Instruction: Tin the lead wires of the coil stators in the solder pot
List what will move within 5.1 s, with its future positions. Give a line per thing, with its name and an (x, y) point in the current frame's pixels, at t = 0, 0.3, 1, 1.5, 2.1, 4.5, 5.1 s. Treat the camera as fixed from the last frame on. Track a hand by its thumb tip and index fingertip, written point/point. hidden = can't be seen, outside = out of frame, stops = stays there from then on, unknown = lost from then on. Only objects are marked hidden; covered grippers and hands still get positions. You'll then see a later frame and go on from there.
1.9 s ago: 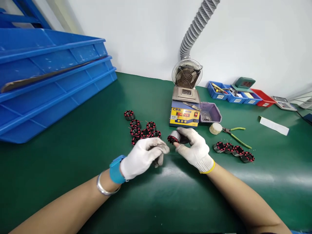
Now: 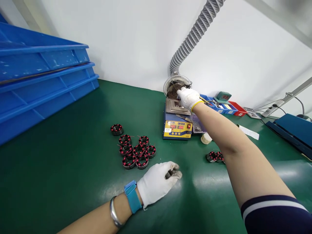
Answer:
black stator with red coils: (180, 95) (181, 91) (161, 149) (188, 97) (184, 99) (244, 170) (244, 170)
black stator with red coils: (151, 151) (151, 151) (151, 151) (151, 151) (157, 153) (167, 163) (170, 161)
left hand: (178, 174)/(178, 171) (177, 172)/(178, 165) (162, 155)/(159, 143) (174, 166)/(173, 147) (174, 167)/(174, 151) (171, 167)/(171, 152) (171, 170)/(170, 168)
right hand: (182, 101)/(179, 95) (181, 98)/(181, 91) (162, 148)/(163, 151) (185, 101)/(187, 96) (183, 101)/(184, 96) (173, 165)/(171, 157) (174, 168)/(176, 153)

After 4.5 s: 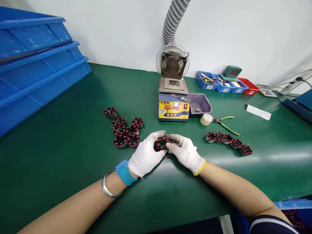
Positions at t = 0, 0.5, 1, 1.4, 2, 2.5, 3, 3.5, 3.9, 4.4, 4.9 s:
black stator with red coils: (161, 143) (165, 141) (172, 136) (171, 138) (172, 137) (183, 78) (172, 66) (171, 63) (148, 104) (159, 124) (176, 67)
left hand: (165, 147)/(165, 133) (165, 149)/(164, 148) (154, 133)/(155, 137) (148, 135)/(149, 143) (163, 143)/(162, 145) (172, 152)/(173, 149) (170, 152)/(173, 148) (170, 151)/(173, 147) (159, 132)/(157, 122) (160, 136)/(161, 126) (163, 139)/(155, 123)
right hand: (165, 145)/(164, 137) (167, 147)/(170, 133) (173, 142)/(175, 130) (172, 144)/(174, 131) (172, 144)/(174, 131) (185, 87)/(185, 75) (178, 78)/(176, 67) (178, 74)/(177, 64) (157, 107)/(158, 93) (160, 122)/(161, 121) (180, 75)/(182, 71)

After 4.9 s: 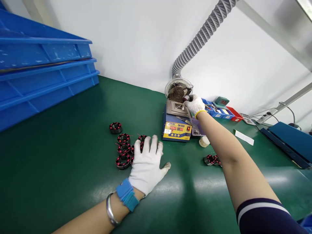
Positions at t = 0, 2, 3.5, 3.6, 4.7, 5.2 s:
black stator with red coils: (187, 99) (247, 178) (247, 178) (247, 178) (247, 178) hidden
black stator with red coils: (142, 140) (142, 140) (171, 157) (172, 154) (173, 155) (189, 109)
left hand: (168, 161)/(161, 143) (175, 176)/(167, 154) (169, 167)/(168, 172) (166, 164)/(166, 169) (169, 168)/(167, 164) (177, 176)/(178, 170)

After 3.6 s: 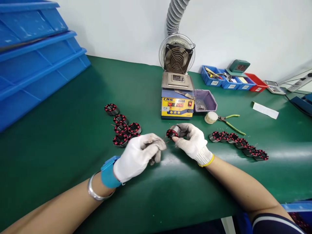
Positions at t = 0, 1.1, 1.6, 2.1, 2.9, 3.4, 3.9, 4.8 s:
black stator with red coils: (173, 133) (176, 133) (190, 77) (178, 63) (175, 56) (150, 121) (167, 95) (186, 64)
black stator with red coils: (134, 129) (134, 129) (134, 129) (134, 129) (134, 129) (134, 129) (134, 129) (157, 131)
left hand: (160, 142)/(161, 147) (164, 146)/(162, 143) (175, 154)/(177, 148) (173, 147)/(176, 143) (171, 141)/(170, 129) (157, 129)/(155, 117) (170, 140)/(166, 121) (174, 150)/(178, 136)
right hand: (173, 138)/(176, 128) (176, 138)/(179, 128) (187, 88)/(189, 75) (181, 75)/(177, 63) (175, 66)/(177, 58) (147, 122)/(152, 123) unknown

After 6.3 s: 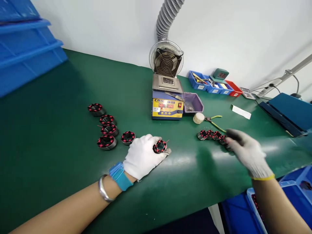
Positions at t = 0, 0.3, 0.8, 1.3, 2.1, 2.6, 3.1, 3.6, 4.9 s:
black stator with red coils: (250, 146) (245, 150) (245, 150) (245, 150) (245, 150) (245, 150) (245, 150) hidden hidden
black stator with red coils: (160, 147) (157, 144) (160, 136) (167, 132) (164, 131) (167, 129) (170, 129) (180, 70) hidden
left hand: (168, 149)/(161, 140) (164, 149)/(160, 132) (158, 144)/(161, 137) (145, 130)/(148, 135) (167, 143)/(165, 139) (151, 130)/(148, 135) (146, 132)/(144, 137) (164, 139)/(162, 145) (158, 130)/(154, 121)
right hand: (213, 143)/(211, 133) (159, 145)/(155, 136) (162, 142)/(163, 128) (167, 135)/(168, 125) (166, 132)/(165, 123) (166, 135)/(170, 122) (168, 136)/(172, 122) (178, 80)/(179, 66) unknown

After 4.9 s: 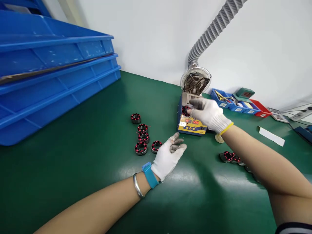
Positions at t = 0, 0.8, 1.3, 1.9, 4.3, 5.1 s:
black stator with red coils: hidden (200, 114) (206, 94) (205, 93) (301, 203) (291, 190)
black stator with red coils: (157, 147) (157, 147) (157, 147) (157, 147) (172, 150) (176, 148)
left hand: (185, 146)/(180, 136) (186, 148)/(182, 138) (188, 151)/(185, 142) (188, 151)/(185, 143) (182, 155)/(176, 147) (181, 152)/(179, 140)

